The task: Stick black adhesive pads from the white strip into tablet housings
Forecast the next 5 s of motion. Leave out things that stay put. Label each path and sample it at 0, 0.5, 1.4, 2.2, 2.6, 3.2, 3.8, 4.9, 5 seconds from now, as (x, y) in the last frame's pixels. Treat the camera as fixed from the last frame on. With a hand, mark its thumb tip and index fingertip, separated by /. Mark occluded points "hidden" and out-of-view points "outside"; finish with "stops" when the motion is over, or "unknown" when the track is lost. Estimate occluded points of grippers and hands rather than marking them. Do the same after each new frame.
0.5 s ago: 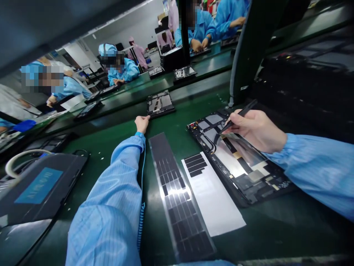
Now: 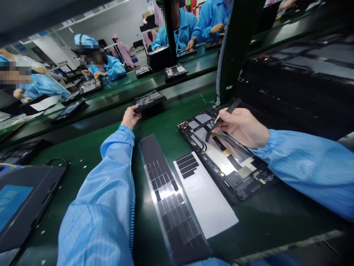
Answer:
black tweezers: (223, 117) (215, 115) (210, 118) (211, 119) (211, 120) (202, 130) (194, 124) stops
black tablet housing: (150, 101) (132, 155) (133, 152) stops
left hand: (138, 107)/(138, 108) (115, 180)/(115, 182) (205, 173)/(206, 149) (198, 168)/(203, 151) (201, 151)/(199, 152) (202, 152)/(199, 156) (202, 153)/(199, 156) (203, 151)/(199, 157) (206, 152)/(199, 157)
right hand: (216, 113)/(220, 120) (205, 114)/(211, 122) (200, 117)/(208, 124) (201, 121)/(207, 125) (201, 120)/(207, 125) (194, 135)/(202, 139) (187, 133)/(194, 134) stops

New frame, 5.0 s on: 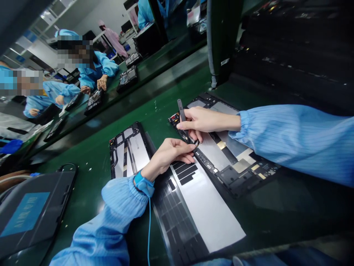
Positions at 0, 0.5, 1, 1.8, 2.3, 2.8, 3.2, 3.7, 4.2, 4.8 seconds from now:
black tweezers: (182, 117) (187, 107) (187, 110) (220, 106) (248, 103) (236, 111) (150, 138) (159, 122) (300, 125) (206, 158)
black tablet housing: (222, 146) (222, 146) (222, 146) (217, 125) (173, 92) (145, 100) (128, 105) stops
black tablet housing: (129, 153) (129, 153) (129, 153) (129, 153) (129, 153) (129, 153) (132, 162) (143, 153) (216, 158) (216, 158)
left hand: (198, 146)/(192, 153) (196, 145)/(191, 152) (191, 141)/(183, 146) (193, 125)/(178, 131) (138, 103)/(137, 101) unknown
right hand: (175, 129)/(183, 128) (178, 111)/(183, 115) (178, 109)/(183, 118) (231, 103)/(233, 114) (238, 93)/(228, 109) (220, 123)/(222, 127) (150, 152)/(154, 153) (153, 135)/(165, 141) (279, 133)/(284, 128) (195, 172)/(196, 167)

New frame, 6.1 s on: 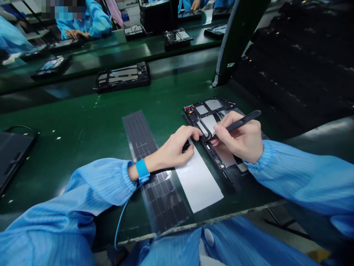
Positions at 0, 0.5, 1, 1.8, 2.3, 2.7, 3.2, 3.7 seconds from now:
black tweezers: (235, 126) (189, 137) (147, 147) (147, 145) (220, 105) (205, 110) (205, 111) (207, 107)
left hand: (189, 148)/(199, 142) (187, 148)/(200, 151) unknown

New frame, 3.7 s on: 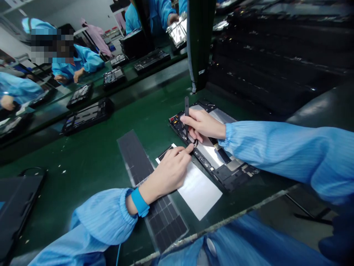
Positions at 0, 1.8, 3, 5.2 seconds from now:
black tweezers: (186, 117) (213, 108) (196, 95) hidden
black tablet housing: (213, 146) (135, 99) (86, 111) (86, 111)
left hand: (184, 166)/(190, 168) (115, 97)/(117, 98) (165, 175)/(172, 165) (165, 132)/(163, 131)
right hand: (181, 120)/(186, 123) (200, 98)/(209, 109) (190, 100)/(198, 106) unknown

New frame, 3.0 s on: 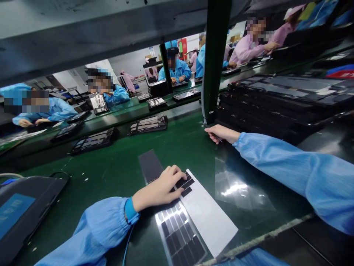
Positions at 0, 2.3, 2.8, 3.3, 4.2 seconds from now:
black tweezers: (208, 127) hidden (292, 187) (292, 187) (282, 173)
left hand: (182, 191)/(189, 182) (184, 152)/(182, 152) (198, 115)/(195, 116) (201, 113)/(198, 112) (186, 102)/(188, 104)

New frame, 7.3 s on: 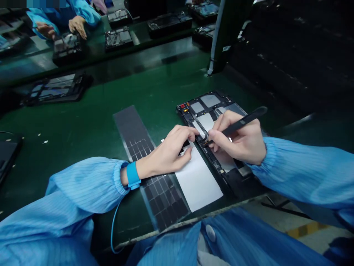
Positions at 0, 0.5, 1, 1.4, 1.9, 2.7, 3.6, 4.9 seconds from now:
black tweezers: (237, 126) (231, 126) (237, 101) (148, 153) (150, 169) (207, 117) (205, 112) (212, 97)
left hand: (190, 149)/(196, 146) (185, 154)/(197, 155) (184, 153)/(197, 155) (143, 164)/(143, 152) (143, 176)/(146, 151) (185, 154)/(183, 143) (191, 164)/(196, 166) (211, 169)/(209, 166)
right hand: (206, 138)/(218, 141) (204, 136)/(217, 141) (206, 108)/(214, 109) (137, 173)/(143, 170) (139, 185)/(145, 183) (196, 123)/(206, 128) (196, 116)/(201, 121) (205, 98)/(216, 111)

